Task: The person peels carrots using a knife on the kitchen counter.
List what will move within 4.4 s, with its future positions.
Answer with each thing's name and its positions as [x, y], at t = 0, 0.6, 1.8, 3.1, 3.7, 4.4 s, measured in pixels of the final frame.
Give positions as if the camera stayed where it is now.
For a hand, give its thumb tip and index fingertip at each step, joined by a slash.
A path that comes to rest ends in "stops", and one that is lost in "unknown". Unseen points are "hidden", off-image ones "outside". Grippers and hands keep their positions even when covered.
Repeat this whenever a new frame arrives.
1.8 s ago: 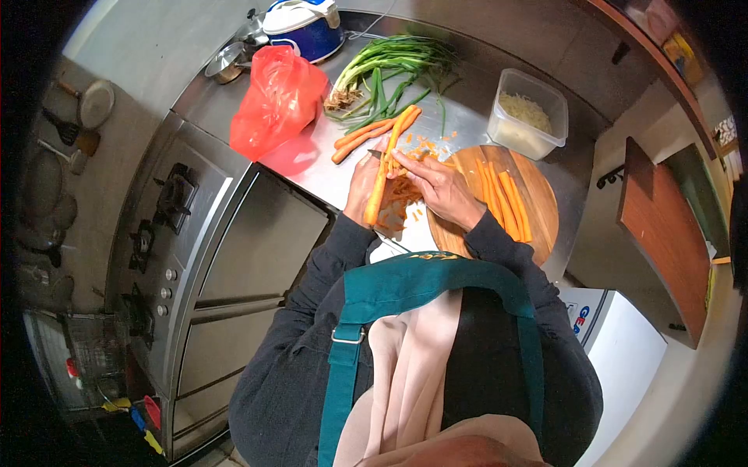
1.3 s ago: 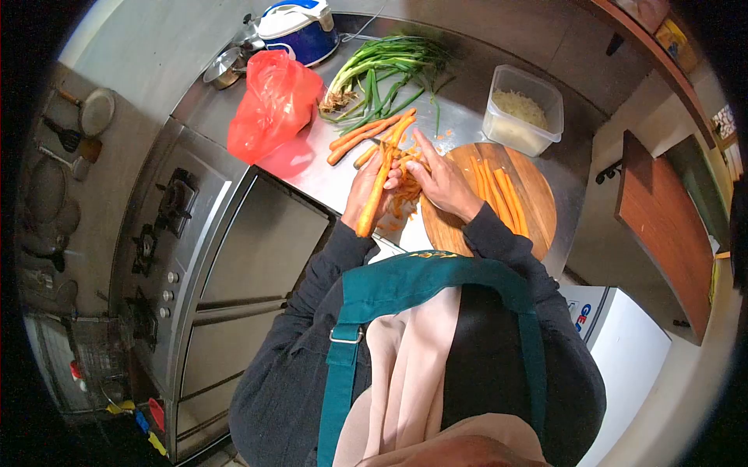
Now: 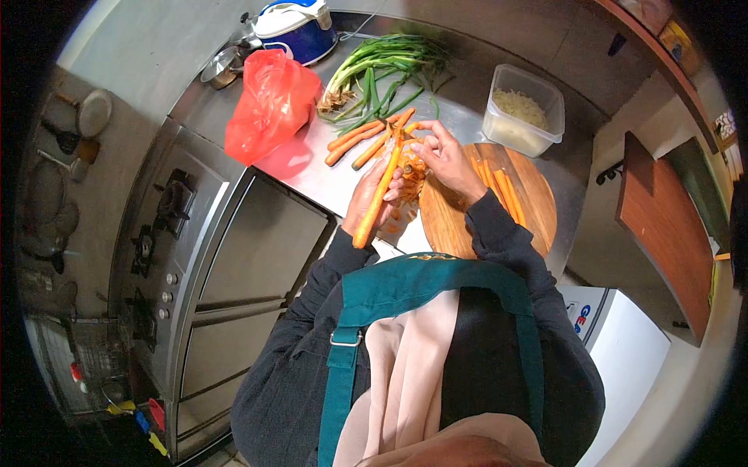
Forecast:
long thin carrot: [382, 189] [374, 182] stops
small paring knife: [411, 138] [408, 131] [391, 146] [393, 152] [390, 148] [399, 136]
right hand: [414, 145]/[416, 132] [420, 143]/[414, 132] [410, 166]/[397, 147] [412, 171]/[399, 150] [410, 168]/[398, 151] [416, 149]/[404, 130]

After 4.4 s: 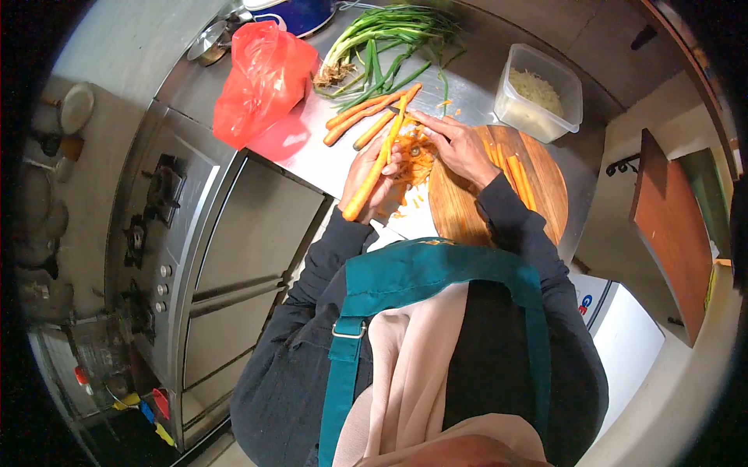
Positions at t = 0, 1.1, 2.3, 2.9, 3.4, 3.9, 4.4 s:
long thin carrot: [381, 162] [389, 181] [383, 144] [394, 148] [389, 151] [394, 160] [394, 164]
small paring knife: [409, 117] [424, 105] [396, 142] [399, 136] [391, 135] [411, 102] [419, 109]
left hand: [380, 138]/[393, 131] [399, 152]/[403, 145] [384, 93]/[394, 96] [390, 88]/[406, 90] [385, 93]/[400, 93] [394, 104]/[406, 109] [396, 109]/[411, 116]
right hand: [427, 132]/[416, 111] [434, 116]/[433, 109] [418, 169]/[403, 142] [421, 157]/[407, 130] [418, 152]/[400, 125] [427, 122]/[418, 92] [424, 120]/[428, 89]

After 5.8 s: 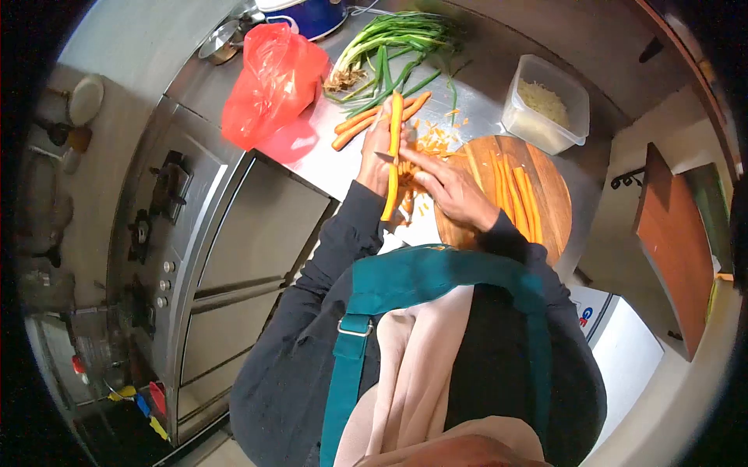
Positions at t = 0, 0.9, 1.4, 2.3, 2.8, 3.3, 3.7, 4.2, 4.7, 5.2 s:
long thin carrot: [394, 156] [398, 162] [396, 171] [396, 169] [398, 178] [399, 180] [400, 181] [398, 180] [388, 168] [393, 167]
small paring knife: [396, 161] [406, 151] [421, 127] [418, 136] [413, 135] [419, 133] [419, 133] [429, 126] [401, 162] [409, 162]
left hand: [389, 109]/[400, 100] [400, 108]/[408, 97] [405, 124]/[416, 119] [402, 121]/[413, 112] [409, 141]/[418, 133] [407, 135]/[421, 138] [406, 131]/[421, 137] [408, 131]/[422, 137] [400, 122]/[408, 126] [395, 114]/[405, 114]
right hand: [422, 176]/[407, 151] [429, 173]/[416, 147] [441, 147]/[430, 124] [438, 155]/[426, 131] [431, 151]/[436, 118] [430, 145]/[434, 122] [431, 144]/[434, 120] [434, 134]/[434, 119] [425, 178]/[418, 157] [427, 174]/[429, 163]

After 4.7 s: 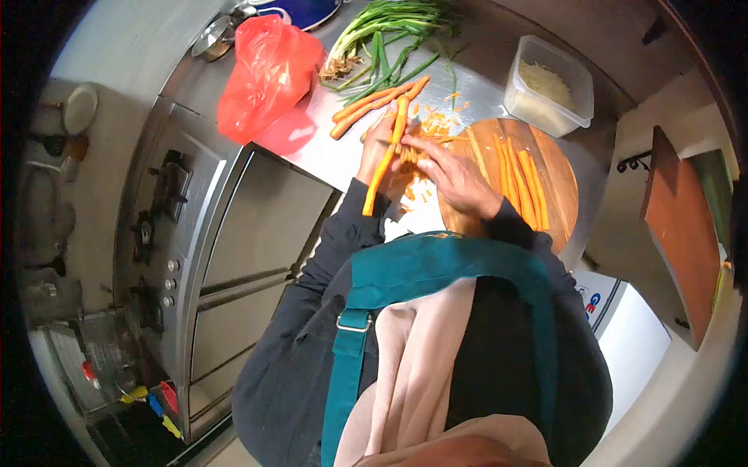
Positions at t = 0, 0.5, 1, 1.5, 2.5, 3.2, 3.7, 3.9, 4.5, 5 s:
long thin carrot: [388, 155] [392, 154] [396, 156] [396, 159] [392, 165] [393, 155] [399, 157] [401, 164] stops
small paring knife: [400, 148] [409, 148] [414, 141] [419, 130] [420, 108] [402, 161] [408, 151] [419, 129] [426, 114] [424, 115]
right hand: [426, 164]/[417, 142] [428, 159]/[429, 149] [432, 151]/[433, 144] [435, 144]/[435, 139] [433, 120]/[431, 103] [422, 172]/[425, 165] [426, 161]/[433, 157] [436, 144]/[445, 141] [441, 129]/[448, 126] [437, 125]/[447, 123]

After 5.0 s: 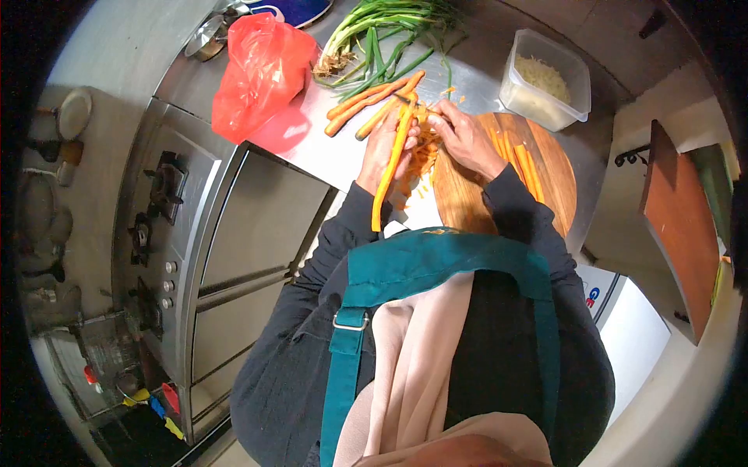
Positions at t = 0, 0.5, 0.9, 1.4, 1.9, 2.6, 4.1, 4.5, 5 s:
small paring knife: [418, 110] [422, 110] [409, 143] [417, 123] [410, 124] [429, 101] [403, 143] [416, 117] [422, 106]
left hand: [397, 106]/[409, 111] [393, 110]/[407, 111] [392, 96]/[408, 103] [391, 99]/[405, 103] [391, 97]/[406, 101] [397, 105]/[414, 109] [382, 95]/[399, 100] [388, 103]/[405, 112] [392, 103]/[405, 105]
right hand: [432, 119]/[442, 118] [437, 119]/[444, 121] [425, 152]/[433, 147] [432, 135]/[443, 133] [428, 132]/[436, 128] [438, 112]/[445, 114] [422, 152]/[432, 148] [431, 132]/[441, 130] [434, 119]/[443, 120]

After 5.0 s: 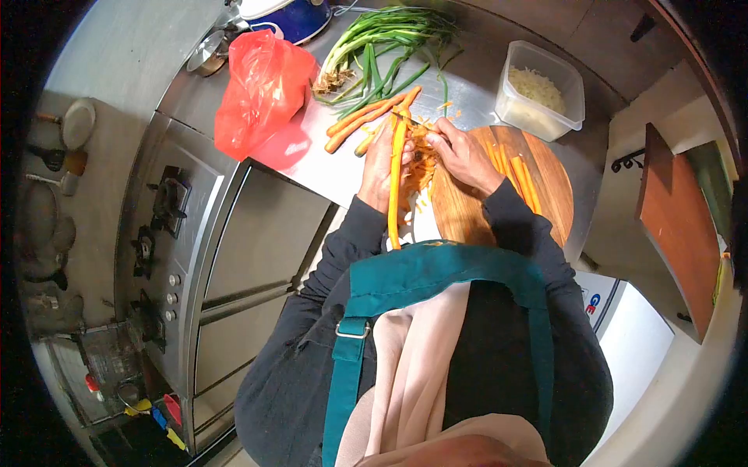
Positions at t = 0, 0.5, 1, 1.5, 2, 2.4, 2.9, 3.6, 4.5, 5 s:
small paring knife: [418, 124] [422, 121] [395, 168] [415, 134] [412, 135] [418, 123] [418, 123] [403, 155] [433, 119] [411, 147]
right hand: [430, 137]/[439, 137] [432, 130]/[442, 131] [416, 176]/[426, 174] [433, 141]/[441, 138] [427, 143]/[436, 143] [429, 136]/[438, 135] [432, 131]/[443, 130] [421, 165]/[431, 164] [441, 129]/[449, 130] [427, 158]/[435, 155]

